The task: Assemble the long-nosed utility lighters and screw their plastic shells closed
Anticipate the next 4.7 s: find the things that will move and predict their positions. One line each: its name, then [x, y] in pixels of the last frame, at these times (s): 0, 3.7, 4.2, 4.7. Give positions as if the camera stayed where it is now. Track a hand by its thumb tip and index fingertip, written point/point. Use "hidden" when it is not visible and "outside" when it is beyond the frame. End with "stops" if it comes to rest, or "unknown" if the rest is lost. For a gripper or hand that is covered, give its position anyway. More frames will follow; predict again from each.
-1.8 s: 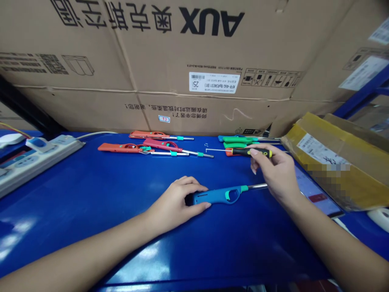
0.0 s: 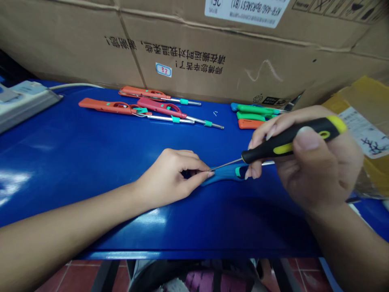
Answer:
black and yellow screwdriver: [277, 147] [244, 164] [219, 167] [237, 162]
left hand: [212, 175]/[216, 178] [216, 193]/[218, 178] stops
right hand: [294, 130]/[278, 132] [262, 171]/[226, 135] [227, 172]/[183, 133] [228, 169]/[224, 139]

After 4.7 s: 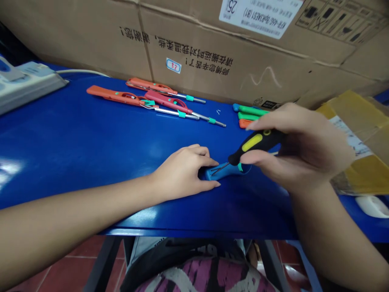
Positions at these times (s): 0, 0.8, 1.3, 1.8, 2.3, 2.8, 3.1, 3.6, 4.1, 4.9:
blue long-nosed lighter: [229, 170] [228, 169] [228, 169] [229, 169] [227, 170] [229, 170] [226, 170] [229, 171] [216, 171] [232, 169]
black and yellow screwdriver: [249, 146] [248, 147] [254, 147] [254, 145] [256, 147] [252, 147] [253, 153] [255, 151] [256, 158] [252, 148]
right hand: [239, 154]/[243, 126] [264, 148]/[251, 105] [234, 163]/[243, 117] [270, 145]/[260, 94] [237, 156]/[243, 127] [274, 145]/[254, 129] [243, 148]/[255, 136] [266, 155]/[256, 129] [232, 166]/[230, 139] [267, 153]/[241, 133]

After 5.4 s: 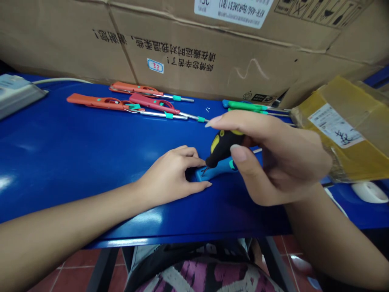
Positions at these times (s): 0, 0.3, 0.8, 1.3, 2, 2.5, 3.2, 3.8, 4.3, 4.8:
blue long-nosed lighter: [221, 168] [209, 173] [218, 172] [206, 174] [207, 174] [217, 171] [207, 174] [218, 173] [216, 173] [212, 176]
black and yellow screwdriver: [221, 148] [232, 154] [227, 151] [225, 152] [222, 152] [223, 152] [226, 154] [219, 156] [219, 150] [215, 157]
right hand: [236, 150]/[209, 130] [213, 164]/[212, 149] [233, 156]/[205, 124] [218, 164]/[193, 130] [218, 158]/[206, 128] [227, 168]/[207, 134] [216, 168]/[205, 132] [237, 157]/[195, 130] [220, 158]/[195, 130] [223, 166]/[198, 141]

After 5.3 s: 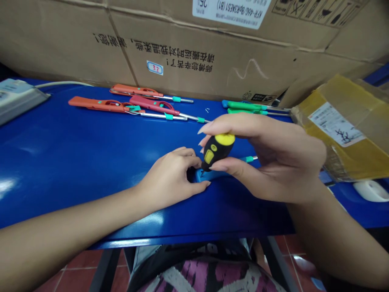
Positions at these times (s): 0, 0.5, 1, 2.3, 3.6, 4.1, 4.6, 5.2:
blue long-nosed lighter: [216, 174] [205, 178] [211, 171] [221, 125] [253, 114] stops
black and yellow screwdriver: [215, 152] [215, 159] [285, 101] [218, 143] [222, 130] [201, 114] [182, 100] [191, 105]
orange lighter shell half (cover): [100, 105] [100, 105] [100, 105] [100, 105] [100, 105] [100, 105] [100, 106] [123, 132]
orange lighter shell half (base): [101, 108] [101, 108] [101, 108] [101, 108] [101, 108] [101, 108] [105, 117] [130, 139]
metal nozzle tube with green collar and wired igniter: [157, 116] [157, 116] [157, 116] [157, 116] [166, 113] [181, 148] [187, 159] [205, 165]
green plastic trigger: [134, 109] [134, 109] [134, 109] [134, 109] [134, 109] [134, 109] [123, 110] [142, 129]
left hand: [206, 178]/[199, 173] [208, 179]/[201, 171] [194, 191]/[201, 164] [221, 132]/[225, 118] [166, 108]/[163, 109] [175, 150]/[175, 149] [113, 116]/[133, 114] [112, 140]/[136, 132]
right hand: [214, 164]/[196, 142] [216, 174]/[195, 145] [269, 116]/[255, 101] [219, 153]/[208, 142] [222, 135]/[219, 131] unknown

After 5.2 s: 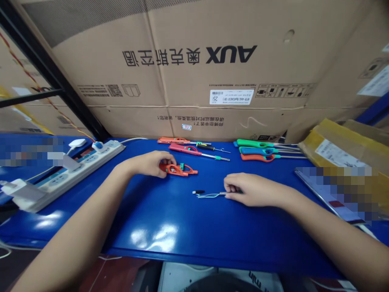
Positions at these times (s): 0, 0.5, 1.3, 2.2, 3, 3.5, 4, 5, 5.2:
orange lighter shell half (cover): [174, 169] [217, 194] [213, 176] [218, 172] stops
orange lighter shell half (base): [177, 173] [221, 203] [222, 203] [228, 206] [231, 206] [228, 205] [226, 204] [229, 205] [230, 203]
metal nozzle tube with green collar and wired igniter: [225, 194] [249, 169] [258, 182] [258, 182] [270, 167] [272, 187] [265, 195] [287, 192] [287, 192]
green plastic trigger: [182, 166] [230, 199] [231, 186] [231, 186] [231, 186] [231, 186] [231, 186] [242, 177] [238, 181]
small clear gas tank: hidden hidden [209, 200] [210, 191] [210, 191] [210, 191] [209, 181] [213, 180] [213, 180]
left hand: [163, 173]/[176, 168] [205, 199]/[211, 195] [212, 185]/[213, 181] [213, 196]/[211, 191] [216, 186]/[214, 180] [221, 209]/[222, 200] [212, 184]/[208, 180] [226, 207]/[229, 201] [232, 205]/[232, 193]
right hand: [227, 196]/[232, 195] [251, 173]/[252, 176] [231, 188]/[234, 186] [240, 216]/[245, 213] [267, 171]/[269, 172] [275, 192]/[275, 193] [257, 191]/[253, 186] [241, 169]/[241, 174] [239, 171]/[238, 178]

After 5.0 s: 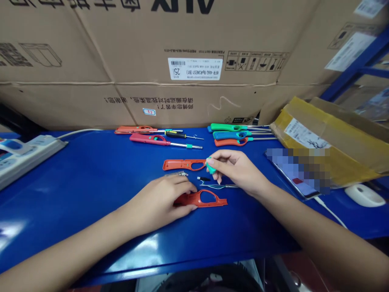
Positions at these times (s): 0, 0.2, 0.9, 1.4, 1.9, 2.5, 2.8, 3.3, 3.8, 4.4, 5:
metal nozzle tube with green collar and wired igniter: [230, 186] [230, 186] [230, 186] [230, 186] [230, 186] [230, 186] [230, 186] [235, 185] [236, 200] [224, 200] [215, 200]
green plastic trigger: [211, 168] [207, 172] [199, 183] [198, 184] [201, 182] [204, 179] [215, 161] [220, 150] [214, 160] [210, 185] [208, 196]
left hand: [192, 205]/[196, 197] [197, 202]/[198, 188] [198, 192]/[198, 172] [190, 182]/[195, 171] [198, 189]/[198, 177] [197, 185]/[197, 171] [199, 184]/[204, 175] [203, 173]/[207, 175] [202, 196]/[205, 195] [194, 194]/[199, 192] [193, 192]/[198, 188]
right hand: [204, 162]/[207, 165] [202, 164]/[204, 171] [194, 183]/[194, 181] [199, 188]/[197, 184] [205, 186]/[192, 180] [204, 183]/[198, 176] [213, 164]/[215, 160] [221, 155]/[221, 149] [215, 163]/[213, 158] [214, 187]/[207, 182] [211, 199]/[205, 194]

